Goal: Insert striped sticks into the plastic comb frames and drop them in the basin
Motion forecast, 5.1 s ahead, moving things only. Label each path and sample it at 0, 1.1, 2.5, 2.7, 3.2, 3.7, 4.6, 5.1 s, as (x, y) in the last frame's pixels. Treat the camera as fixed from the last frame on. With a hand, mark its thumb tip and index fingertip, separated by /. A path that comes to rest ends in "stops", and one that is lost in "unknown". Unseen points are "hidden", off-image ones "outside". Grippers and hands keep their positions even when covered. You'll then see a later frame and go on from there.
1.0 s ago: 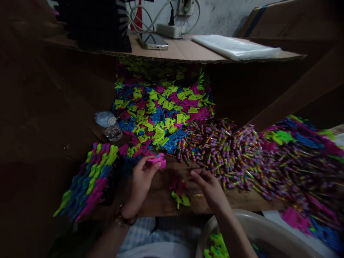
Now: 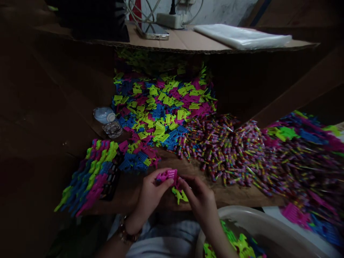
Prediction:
pink plastic comb frame: (168, 176) (166, 180) (164, 182) (168, 185) (170, 190) (167, 187) (175, 178) (175, 178)
striped stick: (179, 182) hidden (181, 191) (181, 190) (181, 191) (177, 194) hidden hidden
left hand: (173, 179)/(171, 170) (170, 184)/(169, 176) (170, 184)/(168, 175) (174, 190)/(173, 180) (175, 191)/(178, 183) (171, 194)/(172, 185) (156, 166)/(156, 156) (147, 159)/(151, 155)
right hand: (180, 181)/(178, 179) (174, 185)/(174, 187) (185, 196)/(182, 194) (181, 194)/(180, 194) (182, 196)/(180, 195) (177, 196)/(177, 200) (182, 179)/(182, 183) (190, 157)/(187, 153)

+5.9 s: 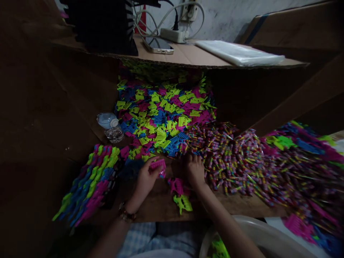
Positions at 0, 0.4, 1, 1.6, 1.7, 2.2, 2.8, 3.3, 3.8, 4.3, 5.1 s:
pink plastic comb frame: (159, 166) (162, 176) (170, 187) (173, 188) (173, 188) (167, 188) (178, 186) stops
striped stick: hidden hidden (190, 186) (192, 188) (195, 190) (191, 197) (194, 191) (178, 185) (174, 187) (172, 192) (175, 196)
left hand: (161, 165)/(159, 157) (166, 175)/(162, 171) (173, 182)/(172, 178) (173, 188)/(174, 180) (175, 189)/(175, 182) (172, 188)/(169, 188) (142, 169)/(146, 162) (168, 186)/(163, 174) (167, 186)/(166, 180) (167, 192)/(168, 186) (169, 195)/(171, 187)
right hand: (190, 160)/(187, 158) (187, 163)/(185, 163) (180, 191)/(177, 189) (181, 194)/(180, 194) (181, 196)/(180, 194) (177, 195)/(175, 196) (190, 189)/(184, 182) (177, 188)/(174, 179) (175, 191)/(172, 187) (175, 197)/(172, 197) (178, 200)/(175, 199)

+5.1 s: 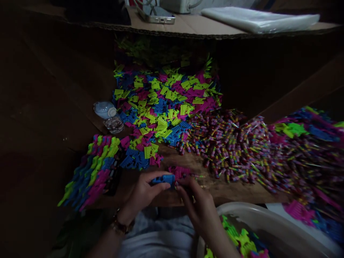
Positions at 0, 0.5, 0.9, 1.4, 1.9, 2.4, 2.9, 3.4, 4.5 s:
blue plastic comb frame: (164, 180) (175, 166) stops
neon green plastic comb frame: hidden hidden hidden (161, 164) (166, 170) (165, 178) (164, 186) (169, 179) (167, 185)
striped stick: hidden hidden hidden (173, 170) (179, 175) (176, 183) (178, 188) (181, 183) (177, 188)
left hand: (170, 184)/(172, 176) (154, 161)/(156, 152) (150, 153)/(155, 150) (166, 164)/(162, 157) (172, 171)/(168, 159) (170, 180)/(170, 172) (169, 186)/(168, 178) (172, 181)/(171, 173) (171, 186)/(171, 179)
right hand: (180, 189)/(177, 188) (182, 176)/(181, 176) (185, 154)/(179, 151) (176, 171)/(172, 171) (179, 179)/(177, 176) (178, 189)/(174, 188) (181, 191)/(178, 192) (184, 192)/(181, 185) (178, 192)/(177, 193)

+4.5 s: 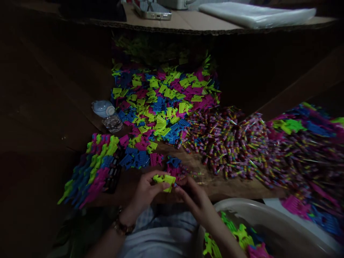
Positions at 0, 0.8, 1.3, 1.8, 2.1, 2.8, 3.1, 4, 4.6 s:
neon green plastic comb frame: (166, 181) (172, 173) stops
pink plastic comb frame: (156, 159) (156, 161) (156, 152) (166, 166) (166, 169) (168, 182) (168, 183) (176, 193) (170, 187)
striped stick: hidden hidden hidden (191, 170) (180, 171) (179, 186) (180, 188) (186, 198) (180, 194)
left hand: (170, 183)/(170, 176) (160, 165)/(161, 155) (157, 154)/(160, 151) (170, 166)/(164, 160) (171, 169)/(168, 162) (173, 182)/(173, 175) (176, 182)/(171, 179) (182, 192)/(180, 188) (178, 186)/(171, 182)
right hand: (177, 189)/(176, 190) (180, 174)/(181, 176) (189, 152)/(186, 147) (181, 173)/(187, 171) (179, 174)/(180, 173) (182, 186)/(181, 185) (183, 189)/(181, 187) (190, 201)/(188, 199) (183, 194)/(180, 194)

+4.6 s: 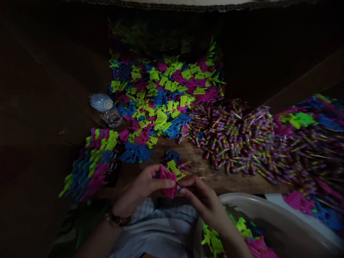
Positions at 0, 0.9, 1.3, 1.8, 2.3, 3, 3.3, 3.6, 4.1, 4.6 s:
pink plastic comb frame: (168, 182) (165, 183) (169, 185) (167, 189) (167, 193) (166, 195) (161, 186) (163, 193) (165, 194) (168, 198)
striped stick: (179, 188) (176, 188) (179, 189) (179, 195) (179, 201) (176, 200) (176, 199) (175, 199) (177, 202) (179, 200)
left hand: (177, 181)/(170, 177) (173, 178)/(169, 175) (175, 178)/(173, 176) (177, 186)/(173, 182) (179, 190)/(173, 185) (177, 191)/(171, 189) (171, 182)/(166, 181) (174, 198)/(172, 182) (175, 203)/(177, 181) (178, 190)/(180, 192)
right hand: (182, 189)/(179, 189) (180, 195)/(176, 191) (181, 188)/(180, 187) (182, 204)/(179, 201) (183, 205)/(182, 205) (181, 210)/(180, 210) (174, 197)/(170, 196) (172, 202)/(173, 206) (177, 206)/(177, 202) (180, 200)/(179, 200)

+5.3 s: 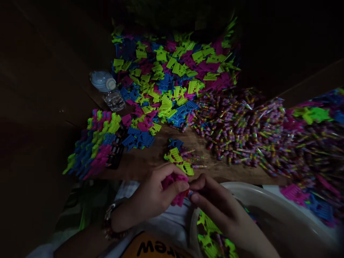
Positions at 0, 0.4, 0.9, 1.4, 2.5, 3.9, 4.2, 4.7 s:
pink plastic comb frame: (177, 189) (172, 180) (168, 174) (158, 169) (169, 167) (169, 157) hidden hidden
blue plastic comb frame: hidden hidden hidden hidden hidden (148, 141) (167, 159) (169, 168)
striped stick: (189, 193) (196, 176) (202, 160) (206, 150) hidden hidden hidden hidden
striped stick: hidden hidden hidden hidden (199, 165) (181, 155) (178, 160) (182, 169)
left hand: (189, 181)/(186, 183) (182, 171)/(179, 173) (174, 173)/(175, 173) (166, 158)/(164, 159) (179, 156)/(178, 156) (152, 142)/(151, 135) (171, 162)/(165, 154) (176, 167)/(168, 161)
right hand: (191, 193)/(190, 195) (182, 182)/(181, 184) (178, 185)/(176, 185) (206, 153)/(202, 147) (187, 170)/(183, 170) (181, 157)/(179, 153) (178, 160)/(174, 159) (184, 165)/(179, 167)

